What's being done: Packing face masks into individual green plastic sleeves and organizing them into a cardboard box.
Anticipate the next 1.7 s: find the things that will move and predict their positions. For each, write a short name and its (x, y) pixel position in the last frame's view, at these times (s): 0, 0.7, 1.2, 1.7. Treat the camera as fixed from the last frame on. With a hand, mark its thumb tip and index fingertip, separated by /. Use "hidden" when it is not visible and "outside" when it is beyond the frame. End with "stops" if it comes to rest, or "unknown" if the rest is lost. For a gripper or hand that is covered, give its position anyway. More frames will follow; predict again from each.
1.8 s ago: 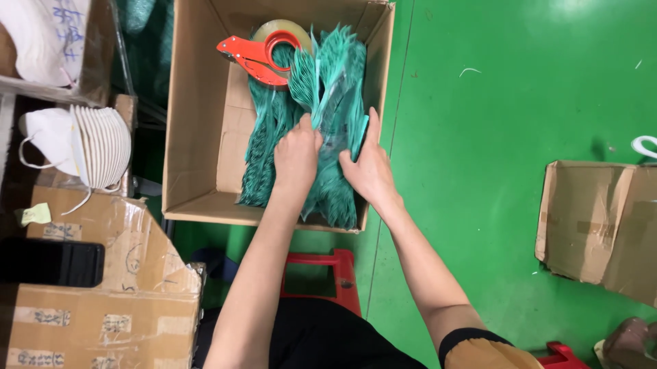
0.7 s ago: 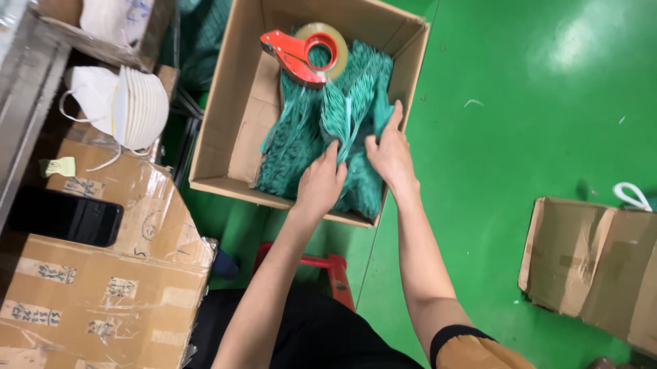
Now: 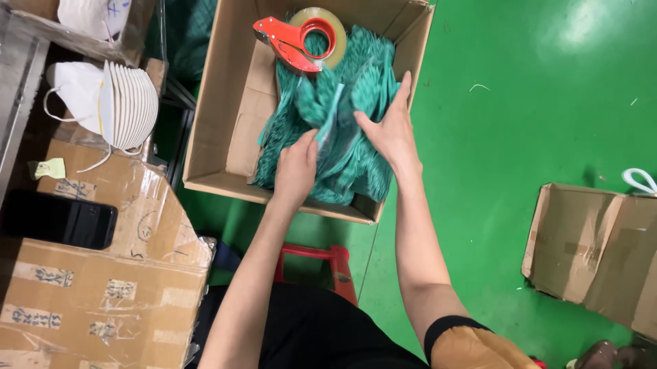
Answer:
stack of green plastic sleeves: (339, 115) (352, 109) (339, 107) (335, 110)
left hand: (320, 143)/(319, 133) (347, 143)/(341, 130) (334, 139)/(305, 107) (323, 139)/(299, 106)
right hand: (357, 115)/(415, 72) (381, 120)/(416, 89) (349, 148)/(363, 125) (357, 139)/(372, 120)

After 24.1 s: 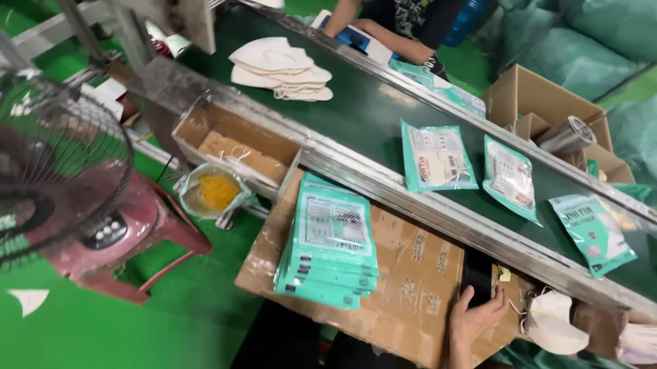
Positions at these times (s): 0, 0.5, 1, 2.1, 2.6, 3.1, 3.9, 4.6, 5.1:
stack of white face masks: (279, 70) (279, 70) (279, 70) (425, 300) (413, 297) (420, 314) (270, 277) (334, 225) (401, 304)
right hand: (468, 286)/(501, 285) (477, 274)/(502, 280) (479, 288)/(501, 290) (418, 325)/(438, 294) unknown

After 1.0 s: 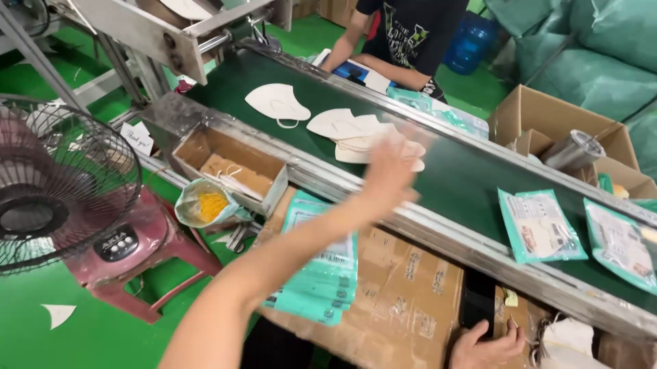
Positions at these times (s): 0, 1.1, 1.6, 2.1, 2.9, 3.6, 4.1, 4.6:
stack of white face masks: (361, 137) (431, 325) (411, 331) (410, 344) (247, 292) (312, 248) (388, 335) (400, 338)
right hand: (483, 323)/(508, 327) (419, 360)/(442, 327) unknown

